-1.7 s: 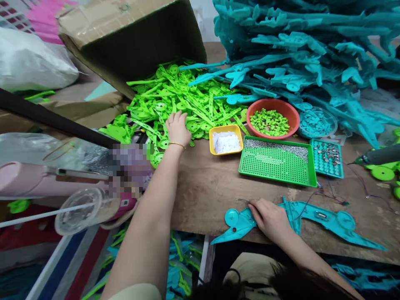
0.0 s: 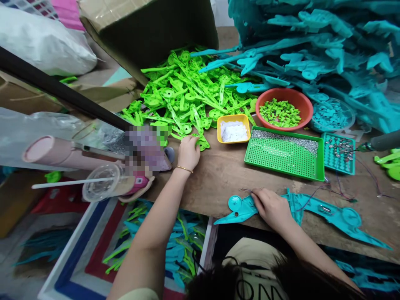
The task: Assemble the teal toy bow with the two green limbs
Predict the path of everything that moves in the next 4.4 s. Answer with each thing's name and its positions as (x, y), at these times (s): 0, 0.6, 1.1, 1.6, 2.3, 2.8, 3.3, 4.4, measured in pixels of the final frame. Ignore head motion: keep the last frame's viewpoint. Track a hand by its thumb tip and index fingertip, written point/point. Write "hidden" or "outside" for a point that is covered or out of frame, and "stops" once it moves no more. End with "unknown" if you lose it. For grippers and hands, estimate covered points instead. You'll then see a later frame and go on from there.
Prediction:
teal toy bow body: (296, 204) (296, 204) (296, 204) (296, 204) (296, 204) (296, 204) (296, 204) (309, 197)
green limb half with groove: hidden hidden (179, 144) (174, 142) (175, 162) (223, 176) (231, 185) (230, 192)
left hand: (197, 146)/(200, 139) (185, 148)/(188, 137) (190, 153)/(193, 147) (175, 149)/(177, 139) (174, 166)/(163, 150) (248, 186)/(242, 170) (253, 210)/(257, 192) (240, 201)/(239, 189)
right hand: (254, 196)/(253, 193) (254, 196)/(253, 193) (254, 195)/(253, 193) (258, 195)/(257, 193) (258, 194)/(257, 192) (271, 195)/(269, 193) (270, 189)/(267, 187) (264, 191)/(259, 189)

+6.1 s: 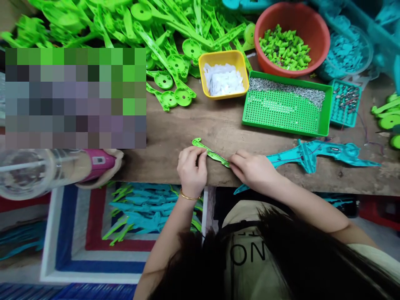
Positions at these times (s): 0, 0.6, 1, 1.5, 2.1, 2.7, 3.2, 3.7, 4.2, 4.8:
left hand: (205, 153)/(207, 153) (208, 154)/(211, 154) (207, 162)/(212, 152) (222, 165)/(229, 161) (223, 162)/(228, 160) (223, 163)/(227, 158) (215, 157)/(216, 157) stops

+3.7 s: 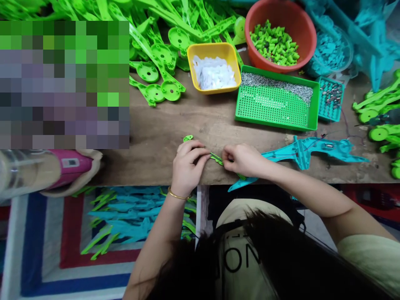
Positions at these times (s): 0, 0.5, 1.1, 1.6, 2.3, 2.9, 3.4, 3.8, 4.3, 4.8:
left hand: (209, 153)/(210, 153) (209, 153)/(211, 153) (208, 155)/(210, 153) (200, 155)/(202, 150) (204, 154)/(203, 151) (226, 171)/(233, 167) (226, 171)/(234, 167) (233, 170)/(241, 166) stops
right hand: (226, 162)/(225, 163) (227, 160)/(225, 163) (222, 162)/(224, 160) (220, 164)/(217, 160) (235, 171)/(234, 173) (242, 163)/(242, 164) (249, 159)/(249, 161) (250, 160)/(250, 163) (256, 162)/(255, 164) (258, 157)/(257, 160)

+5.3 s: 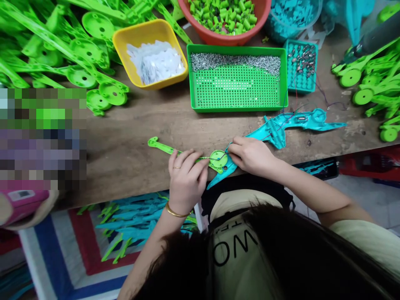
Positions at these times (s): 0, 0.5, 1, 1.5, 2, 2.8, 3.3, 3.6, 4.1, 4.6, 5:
teal toy bow body: (274, 130) (275, 130) (275, 128) (274, 128) (270, 128) (282, 125) stops
green limb half with groove: (185, 156) (187, 155) (186, 154) (186, 154) (186, 154) (195, 143) stops
translucent plastic blade: hidden hidden hidden hidden hidden hidden (361, 35) (352, 68) (327, 154) (218, 127) (185, 151)
left hand: (206, 167)/(210, 163) (236, 170)/(230, 153) (236, 169)/(232, 154) (236, 169)/(232, 153) (235, 169)/(233, 153) (237, 159)/(236, 144) (239, 159)/(239, 144) (213, 157)/(211, 138) (181, 161)/(179, 146) (165, 142)/(162, 126) (160, 138)/(165, 128)
right hand: (230, 154)/(232, 155) (231, 157)/(231, 158) (239, 145)/(239, 148) (241, 142)/(241, 145) (253, 134)/(252, 137) (370, 36)/(348, 47) (364, 30)/(357, 40) unknown

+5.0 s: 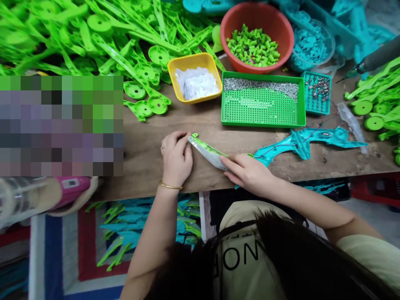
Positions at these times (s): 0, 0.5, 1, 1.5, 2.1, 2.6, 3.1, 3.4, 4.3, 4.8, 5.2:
green limb cover half: (134, 77) (134, 77) (134, 77) (134, 77) (134, 77) (134, 77) (134, 75) (116, 68) (233, 120) (222, 133) (224, 148)
translucent plastic blade: (211, 157) (211, 158) (217, 160) (221, 160) (221, 160) (221, 160) (221, 160) (221, 160) (217, 162) stops
second translucent plastic blade: (351, 122) (351, 122) (351, 122) (350, 116) (366, 84) (342, 91) stops
left hand: (190, 144)/(194, 136) (199, 146)/(193, 136) (199, 144)/(193, 135) unknown
right hand: (228, 173)/(220, 160) (228, 174)/(222, 159) (235, 168)/(236, 152) (360, 123)/(356, 122) (364, 92)/(374, 85) (273, 157)/(273, 150) (278, 153)/(279, 144) (279, 151)/(278, 142) (250, 153)/(247, 136) (246, 157)/(244, 141) (253, 166)/(247, 151)

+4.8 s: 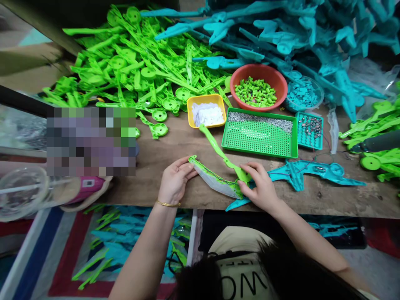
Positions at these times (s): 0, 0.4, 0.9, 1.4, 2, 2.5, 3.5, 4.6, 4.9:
teal toy bow body: (294, 173) (294, 173) (294, 173) (294, 173) (297, 172) (297, 172) (299, 171) (304, 171) (303, 168)
green limb half with groove: (214, 176) (215, 175) (217, 180) (217, 181) (209, 178) (208, 180) (205, 190) (199, 199) (197, 200)
green limb cover half: (222, 155) (220, 169) (216, 177) (214, 177) (211, 176) (209, 176) (209, 186) (209, 193) (210, 194)
left hand: (196, 163)/(193, 157) (196, 163)/(193, 158) (196, 165)/(194, 159) (196, 164)/(194, 159) (201, 168)/(191, 161) (198, 170)/(188, 163) (217, 192)/(212, 184) (225, 202)/(221, 192) (238, 199)/(232, 192)
right hand: (240, 180)/(240, 165) (245, 190)/(241, 175) (235, 195)/(232, 182) (234, 196)/(232, 182) (214, 185)/(224, 182) (213, 186)/(224, 185) (222, 196)/(221, 194) (237, 203)/(238, 193) (240, 199)/(239, 194)

